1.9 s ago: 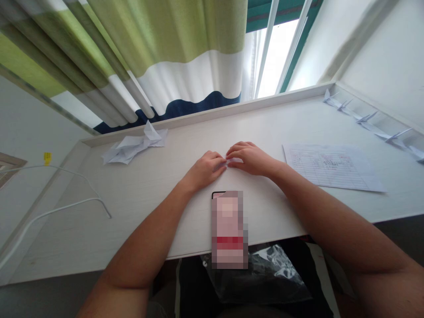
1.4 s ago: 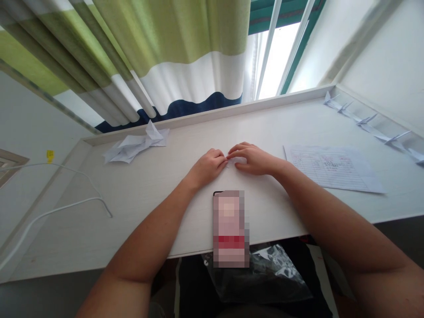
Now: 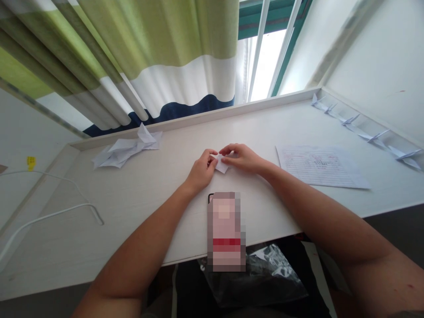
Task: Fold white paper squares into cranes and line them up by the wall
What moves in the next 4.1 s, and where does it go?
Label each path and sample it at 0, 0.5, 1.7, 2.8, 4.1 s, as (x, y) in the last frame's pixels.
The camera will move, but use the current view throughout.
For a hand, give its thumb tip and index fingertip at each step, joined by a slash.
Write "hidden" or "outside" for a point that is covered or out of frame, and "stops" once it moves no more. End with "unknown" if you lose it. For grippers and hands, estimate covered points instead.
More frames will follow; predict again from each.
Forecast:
small folded white paper: (221, 163) (221, 160) (223, 159) (222, 151) (223, 163)
right hand: (222, 159)/(219, 158) (222, 155)/(220, 155) (221, 153)/(219, 149) (219, 153)/(223, 147) (223, 163)/(221, 163)

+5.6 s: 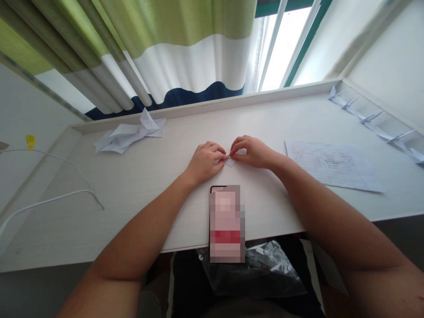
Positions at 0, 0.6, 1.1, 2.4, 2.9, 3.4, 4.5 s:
left hand: (223, 161)/(229, 163) (221, 159)/(227, 153) (220, 159)/(227, 154) (222, 159)/(227, 159) (221, 159)/(229, 156) (227, 161)/(228, 156) (226, 160)/(227, 151)

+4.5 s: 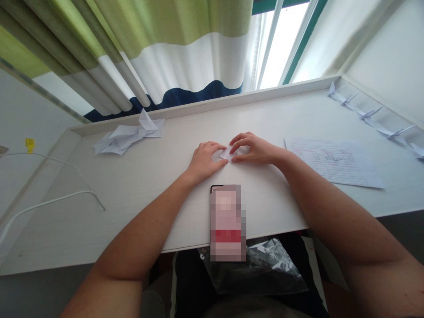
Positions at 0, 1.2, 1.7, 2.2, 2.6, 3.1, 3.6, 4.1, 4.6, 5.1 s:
left hand: (226, 160)/(226, 150) (225, 161)/(226, 151) (225, 161)/(226, 151) (223, 159)/(225, 151) (223, 159)/(224, 147) (223, 158)/(221, 138) stops

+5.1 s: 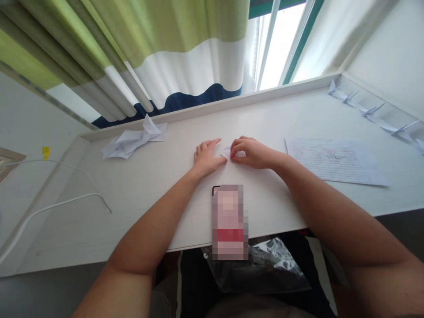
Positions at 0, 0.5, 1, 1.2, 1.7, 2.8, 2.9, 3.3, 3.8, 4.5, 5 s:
small folded white paper: (227, 153) (226, 153) (225, 153) (225, 151) (227, 152) (228, 151) (228, 149) (230, 147) (232, 150) (229, 147) (234, 148)
left hand: (225, 160)/(220, 140) (226, 161)/(219, 137) (226, 160)/(220, 138) (227, 158)/(223, 141) (226, 155)/(221, 148) (226, 156)/(226, 152) (226, 157)/(226, 152) (230, 155)/(227, 151) (229, 157)/(231, 154) (229, 158)/(233, 156) (229, 159)/(233, 158)
right hand: (232, 159)/(233, 163) (231, 159)/(232, 162) (230, 156)/(233, 159) (232, 153)/(235, 155) (232, 158)/(230, 153) (233, 150)/(232, 149) (234, 150)/(231, 146) (232, 148)/(232, 139) (231, 146)/(227, 135) (231, 146)/(228, 142) (233, 138)/(234, 137)

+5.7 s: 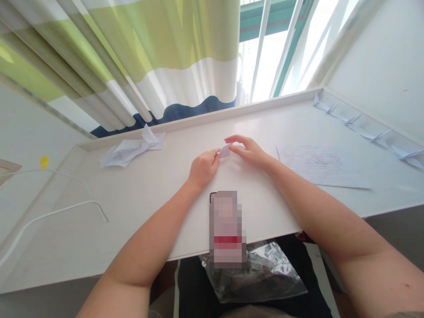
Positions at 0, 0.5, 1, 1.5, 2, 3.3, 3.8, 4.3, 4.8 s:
small folded white paper: (225, 152) (222, 158) (219, 158) (220, 159) (221, 160) stops
left hand: (217, 156)/(221, 151) (215, 160)/(219, 161) (220, 163)/(219, 155) (220, 163)/(219, 155) (220, 163)/(222, 156) (218, 163)/(221, 163) (217, 164)/(220, 163) (219, 167)/(221, 159) (220, 165)/(221, 159)
right hand: (229, 147)/(223, 142) (222, 161)/(217, 160) (221, 159)/(216, 155) (223, 159)/(219, 157) (222, 159)/(221, 160) (225, 161)/(222, 164) (226, 161)/(222, 162) (226, 166)/(222, 164) (226, 164)/(224, 166)

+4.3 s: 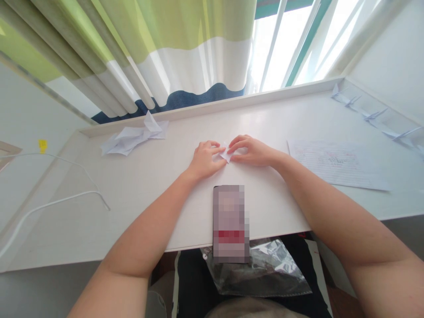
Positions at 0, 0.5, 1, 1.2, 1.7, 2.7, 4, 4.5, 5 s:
left hand: (224, 160)/(226, 151) (224, 158)/(226, 151) (224, 154)/(227, 152) (225, 154)/(227, 153) (222, 154)/(226, 154) (224, 156)/(226, 152) (224, 156)/(223, 154) (223, 156)/(220, 156) (220, 150)/(221, 149)
right hand: (231, 159)/(226, 157) (231, 157)/(229, 159) (230, 154)/(231, 157) (231, 152)/(232, 155) (228, 152)/(228, 153) (229, 151)/(229, 156) (232, 151)/(233, 149) (228, 152)/(232, 146) (228, 151)/(234, 142)

